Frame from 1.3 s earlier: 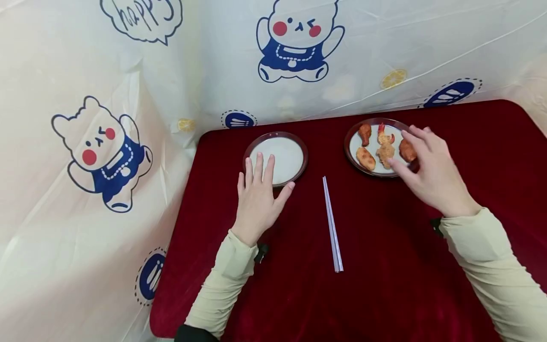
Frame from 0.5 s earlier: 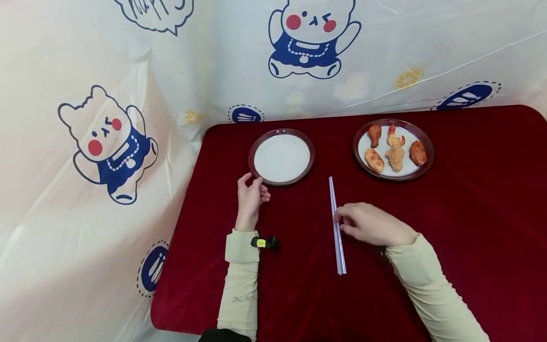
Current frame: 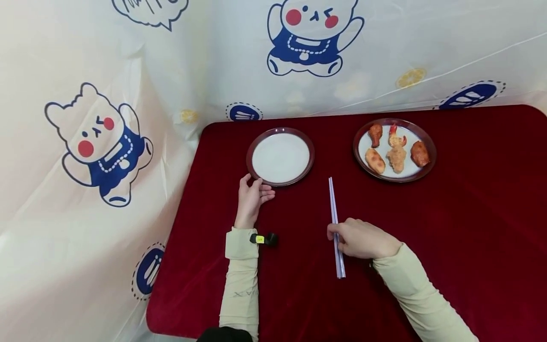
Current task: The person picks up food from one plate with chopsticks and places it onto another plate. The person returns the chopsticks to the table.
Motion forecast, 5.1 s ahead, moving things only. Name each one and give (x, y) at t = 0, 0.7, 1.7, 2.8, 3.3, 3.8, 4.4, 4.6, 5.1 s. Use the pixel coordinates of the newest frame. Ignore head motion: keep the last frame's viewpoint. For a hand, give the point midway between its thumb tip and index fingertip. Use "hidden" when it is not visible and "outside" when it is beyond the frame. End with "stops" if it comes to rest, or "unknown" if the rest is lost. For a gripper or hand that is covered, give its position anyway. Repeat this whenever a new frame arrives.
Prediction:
pair of lavender chopsticks: (336, 228) (334, 226) (346, 236) (381, 193) (401, 203) (401, 208) (409, 203) (426, 196) (459, 178)
right hand: (328, 243) (328, 242) (322, 245) (370, 194) (384, 202) (377, 209) (386, 206) (398, 191) (440, 169)

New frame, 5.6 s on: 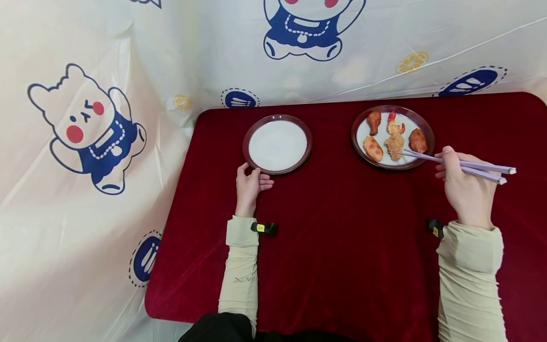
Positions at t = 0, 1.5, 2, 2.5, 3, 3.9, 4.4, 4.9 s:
pair of lavender chopsticks: (456, 164) (441, 162) (441, 162) (437, 162) (438, 162) (442, 161) stops
right hand: (434, 152) (429, 149) (428, 150) (422, 152) (421, 153) (427, 149) stops

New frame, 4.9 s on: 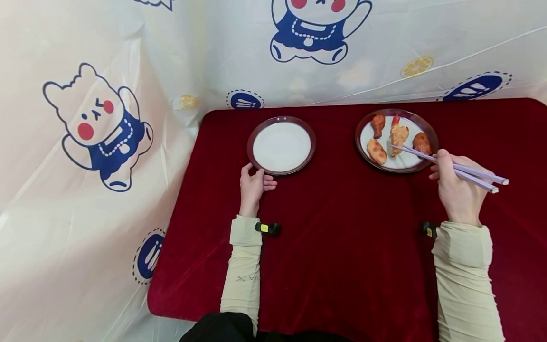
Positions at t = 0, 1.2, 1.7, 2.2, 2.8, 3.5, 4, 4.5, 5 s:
pair of lavender chopsticks: (447, 165) (418, 157) (377, 151) (347, 150) (335, 149) (324, 143) stops
pale breaded fried chicken piece: (398, 139) (368, 133) (329, 133) (304, 136) (299, 140) (296, 134) stops
right hand: (430, 152) (403, 146) (361, 144) (330, 144) (320, 144) (310, 140) stops

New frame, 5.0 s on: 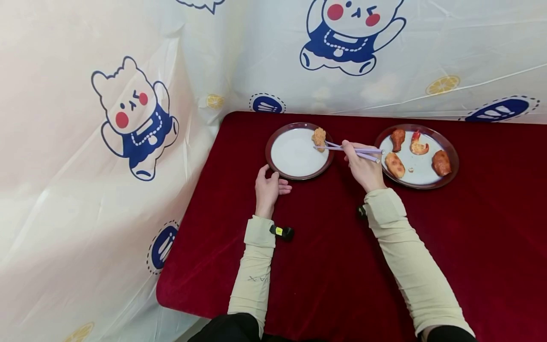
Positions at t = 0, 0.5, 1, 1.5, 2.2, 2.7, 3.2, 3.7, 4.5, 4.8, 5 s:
pair of lavender chopsticks: (349, 150) (352, 150) (356, 151) (373, 154) (401, 160) (429, 164) (449, 170) (471, 172) (463, 155) (458, 154) (455, 154)
right hand: (336, 145) (338, 145) (343, 146) (358, 146) (385, 150) (413, 155) (434, 157) (458, 158) (452, 143) (447, 141) (445, 142)

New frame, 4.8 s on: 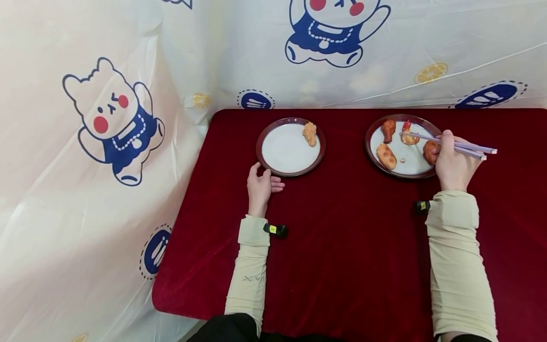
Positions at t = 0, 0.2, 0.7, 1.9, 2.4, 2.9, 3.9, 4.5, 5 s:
pair of lavender chopsticks: (447, 143) (445, 143) (437, 141) (442, 147) (443, 148) (448, 149) (417, 144) (388, 149) (365, 148)
red-tailed shrimp: (409, 137) (409, 137) (409, 136) (410, 136) (409, 135) (410, 133) (374, 127) (347, 133) (326, 136)
right hand: (436, 131) (434, 132) (424, 139) (430, 140) (430, 140) (434, 137) (404, 133) (374, 141) (350, 140)

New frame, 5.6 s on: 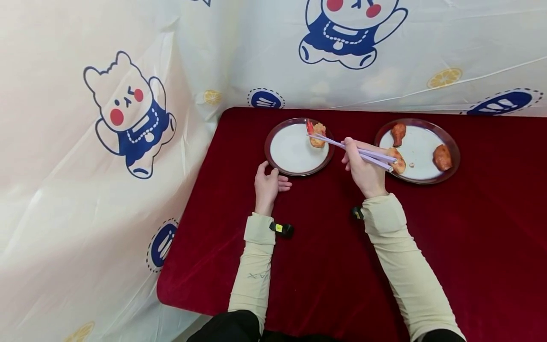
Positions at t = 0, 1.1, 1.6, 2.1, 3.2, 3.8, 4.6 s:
pair of lavender chopsticks: (351, 149) (328, 143) (323, 140) (320, 139) (321, 138) (342, 134) (410, 139)
red-tailed shrimp: (315, 139) (301, 139) stops
right hand: (337, 141) (312, 138) (308, 134) (306, 137) (306, 135) (328, 127) (395, 134)

